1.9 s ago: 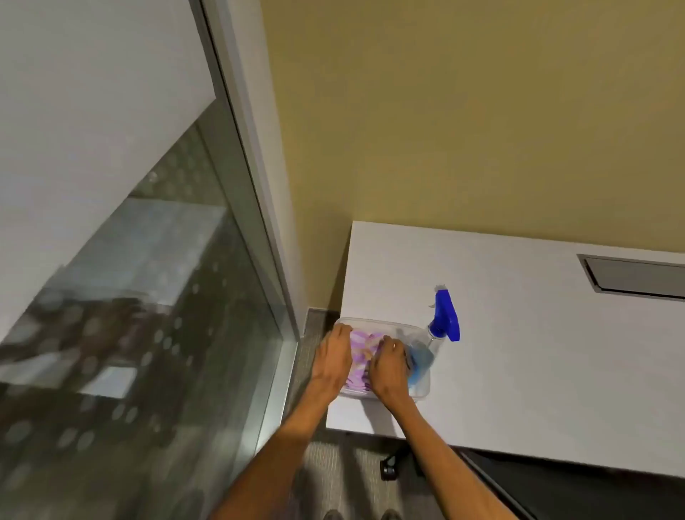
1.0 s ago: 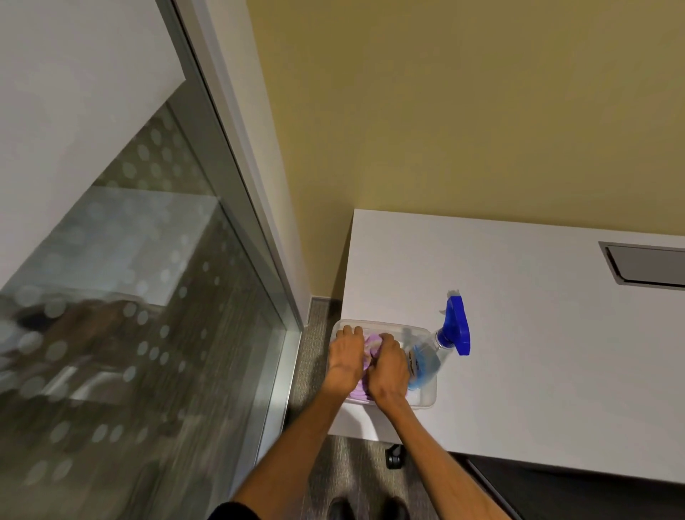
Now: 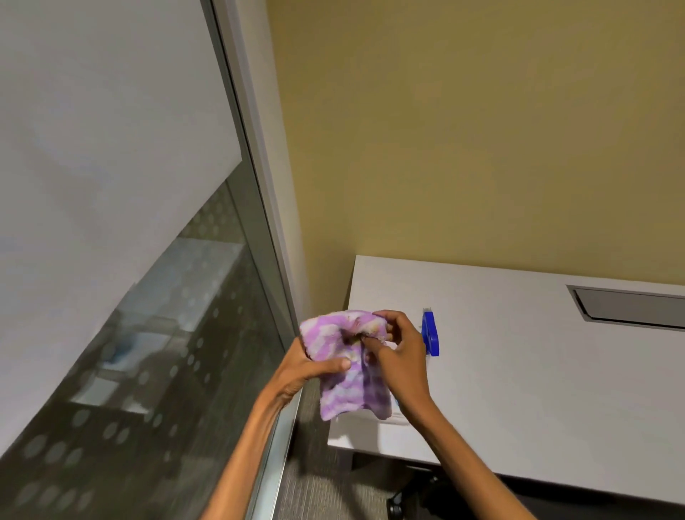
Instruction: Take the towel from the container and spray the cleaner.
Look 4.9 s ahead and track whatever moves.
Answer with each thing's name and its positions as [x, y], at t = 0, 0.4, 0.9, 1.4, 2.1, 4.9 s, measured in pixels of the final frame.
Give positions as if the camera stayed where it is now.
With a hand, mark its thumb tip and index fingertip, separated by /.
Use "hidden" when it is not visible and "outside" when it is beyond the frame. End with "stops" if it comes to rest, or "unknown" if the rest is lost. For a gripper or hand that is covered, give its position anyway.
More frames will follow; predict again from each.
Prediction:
purple and white chevron towel: [350, 362] [344, 368] [331, 375] [341, 356] [355, 344] [322, 419]
clear spray bottle with blue trigger head: [428, 345] [428, 345] [414, 367] [430, 369] [416, 438] [410, 362]
left hand: [349, 367]/[343, 330] [333, 343]/[332, 340] [319, 351]/[323, 360] [325, 333]/[334, 341] [336, 315]/[345, 321] [290, 387]/[302, 396]
right hand: [370, 331]/[376, 319] [409, 327]/[435, 297] [402, 340]/[411, 320] [428, 309]/[410, 325] [404, 350]/[393, 386] [416, 349]/[460, 342]

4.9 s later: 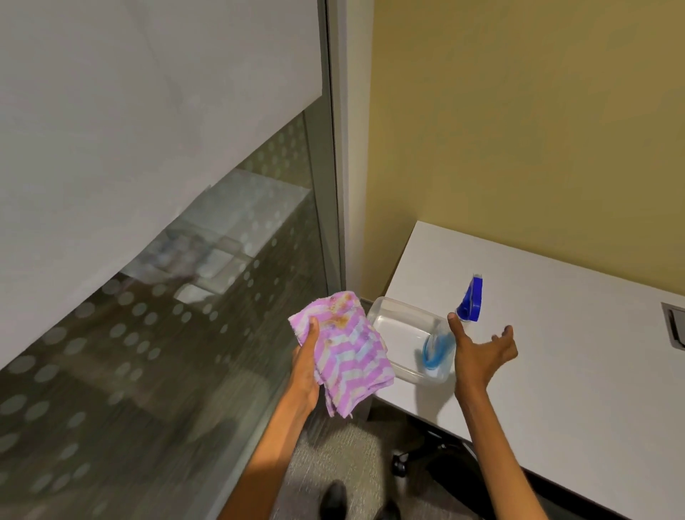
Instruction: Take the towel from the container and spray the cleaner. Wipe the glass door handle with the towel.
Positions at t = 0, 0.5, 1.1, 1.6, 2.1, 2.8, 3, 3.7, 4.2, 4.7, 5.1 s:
purple and white chevron towel: [346, 352] [340, 382] outside outside hidden hidden hidden hidden hidden hidden hidden
left hand: [323, 315]/[333, 329] [314, 341]/[325, 351] outside/[183, 483] outside unknown
right hand: [454, 315]/[505, 322] [347, 350]/[367, 334] outside/[217, 493] outside unknown

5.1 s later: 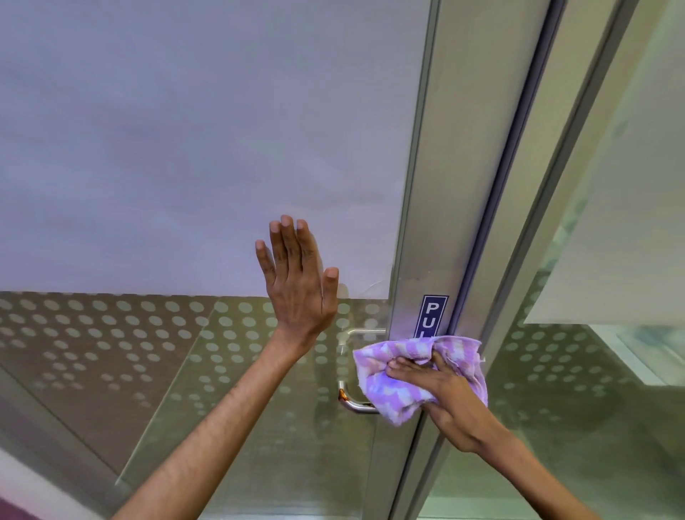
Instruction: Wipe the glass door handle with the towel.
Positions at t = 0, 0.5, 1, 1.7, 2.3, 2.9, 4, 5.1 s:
purple and white chevron towel: [415, 373] [469, 392] [397, 396] [393, 397] [345, 393] [346, 406] [398, 410] [363, 419]
right hand: [423, 397]/[386, 369] [482, 392]/[469, 379] [407, 409]/[391, 370] [388, 427]/[399, 379] [306, 410]/[350, 378] [336, 453]/[323, 407] [408, 434]/[393, 392] [349, 451]/[367, 404]

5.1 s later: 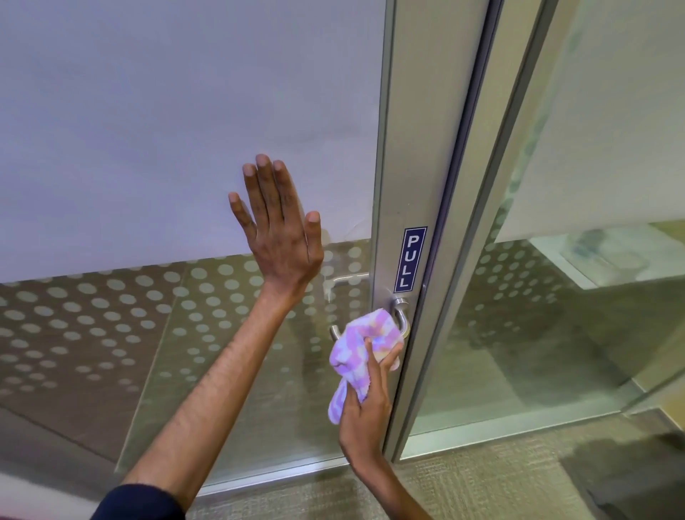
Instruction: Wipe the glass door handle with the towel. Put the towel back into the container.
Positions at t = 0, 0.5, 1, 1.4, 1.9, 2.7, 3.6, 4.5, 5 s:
purple and white chevron towel: [361, 354] [349, 394] [405, 352] [418, 373] [477, 408] outside outside outside outside
left hand: [309, 206]/[268, 163] [307, 205]/[269, 163] [348, 269]/[347, 235] [397, 314]/[397, 315] [448, 337]/[449, 344] outside outside outside outside
right hand: [353, 383]/[362, 340] [355, 393]/[344, 376] [416, 331]/[414, 305] [435, 342]/[421, 326] [504, 365]/[488, 361] outside outside outside outside

